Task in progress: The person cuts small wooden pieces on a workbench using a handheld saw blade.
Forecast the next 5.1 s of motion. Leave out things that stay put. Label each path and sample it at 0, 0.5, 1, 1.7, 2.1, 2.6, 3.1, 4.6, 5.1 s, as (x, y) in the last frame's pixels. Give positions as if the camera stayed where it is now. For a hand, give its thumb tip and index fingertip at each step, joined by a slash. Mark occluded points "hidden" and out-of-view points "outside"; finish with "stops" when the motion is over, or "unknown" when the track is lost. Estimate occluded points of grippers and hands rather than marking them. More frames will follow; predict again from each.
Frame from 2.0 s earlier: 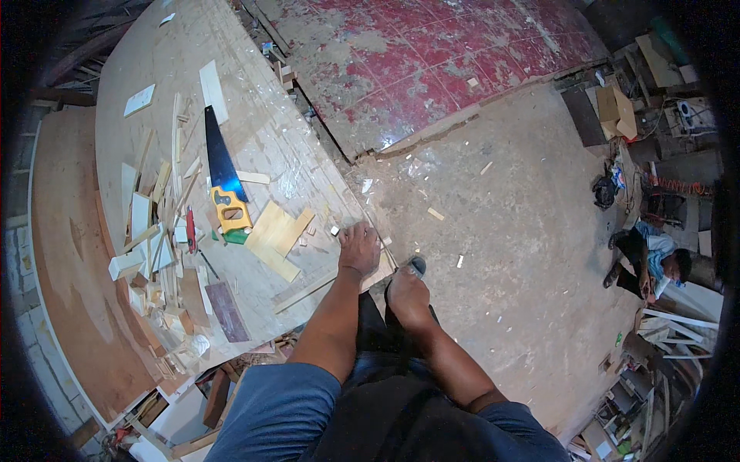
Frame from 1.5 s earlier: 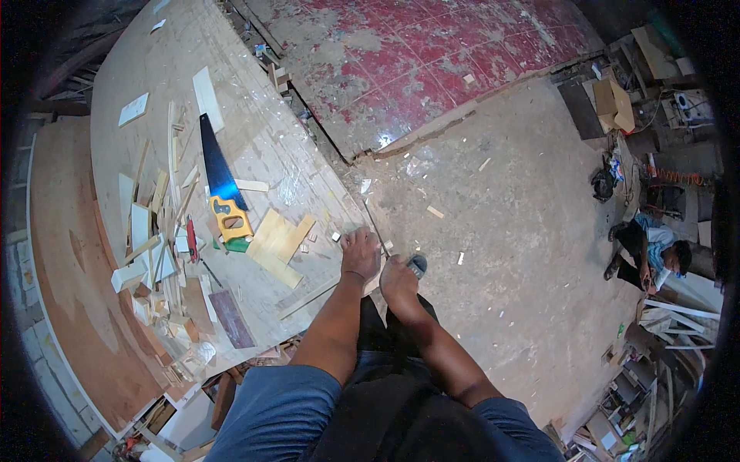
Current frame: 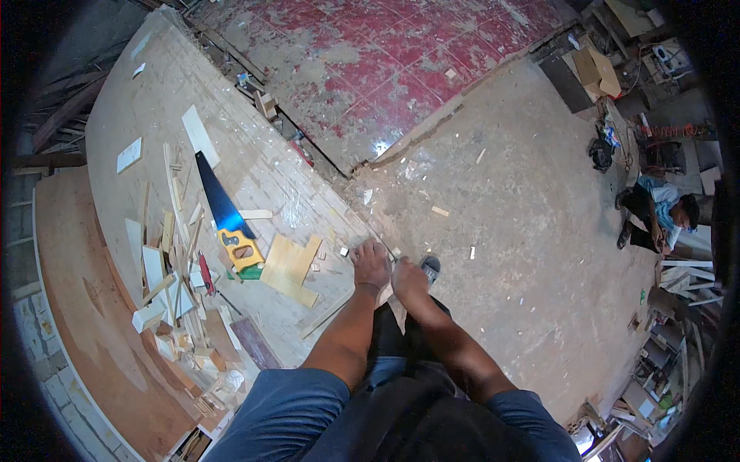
thin handheld saw blade: (378, 237) (386, 250) (385, 236) (381, 243) (397, 263) (394, 258) (399, 266) (389, 250) (382, 242)
right hand: (402, 269)/(406, 268) (400, 273)/(407, 276) (400, 266)/(406, 267) (399, 269)/(403, 270) (411, 288)/(415, 290) (410, 289)/(413, 289) (413, 294)/(418, 294) (402, 283)/(408, 284) (395, 266)/(402, 268)

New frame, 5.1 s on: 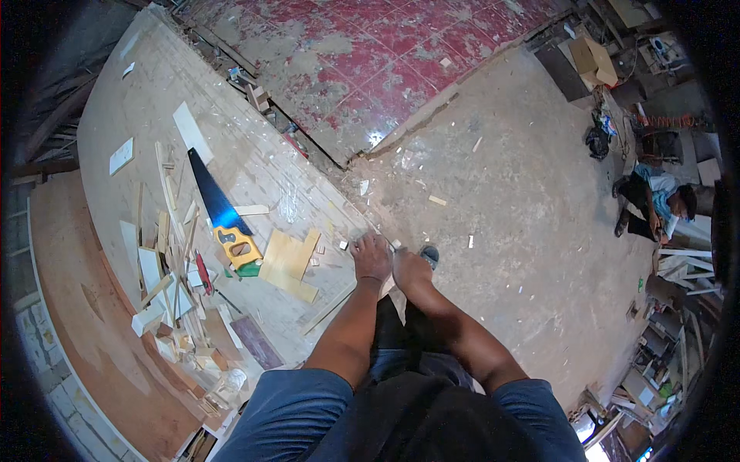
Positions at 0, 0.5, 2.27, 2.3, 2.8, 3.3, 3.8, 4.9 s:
thin handheld saw blade: (383, 233) (393, 245) (391, 234) (389, 238) (385, 234) (385, 233) (382, 233) (386, 240)
left hand: (386, 247)/(378, 238) (387, 245)/(379, 238) (388, 246)/(380, 239) (387, 246)/(379, 239) (385, 243)/(380, 235) (377, 230)/(370, 224) (372, 235)/(369, 226) (372, 239)/(368, 229)
right hand: (397, 258)/(404, 259) (409, 276)/(415, 273) (405, 270)/(410, 267) (404, 270)/(409, 267) (402, 259)/(405, 260) (400, 262)/(403, 263) (396, 258)/(402, 257) (399, 272)/(405, 266)

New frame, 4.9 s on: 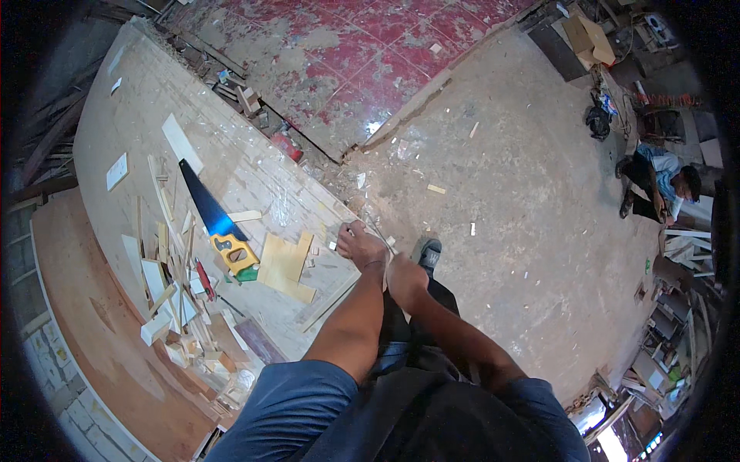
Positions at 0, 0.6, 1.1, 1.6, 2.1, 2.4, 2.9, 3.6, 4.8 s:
thin handheld saw blade: (380, 236) (379, 232) (391, 250) (385, 235) (379, 233) (382, 228) (380, 240) (389, 244) (386, 234)
right hand: (395, 268)/(401, 261) (394, 259)/(399, 259) (403, 279)/(408, 279) (399, 262)/(405, 263) (397, 263)/(400, 263) (401, 251)/(404, 251) (399, 270)/(403, 270) (399, 274)/(406, 273) (396, 261)/(405, 260)

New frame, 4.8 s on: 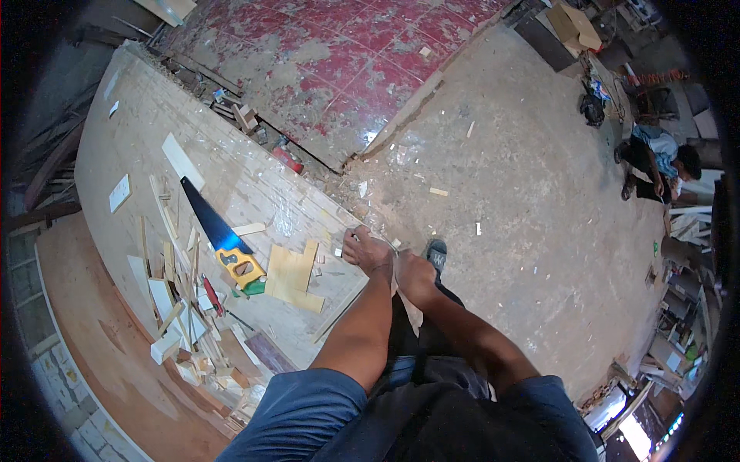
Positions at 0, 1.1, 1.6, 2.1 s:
thin handheld saw blade: (386, 240) (390, 254) (389, 241) (477, 244)
right hand: (399, 266)/(408, 264) (404, 280)/(408, 276) (406, 273)/(409, 262) (498, 281)/(502, 279)

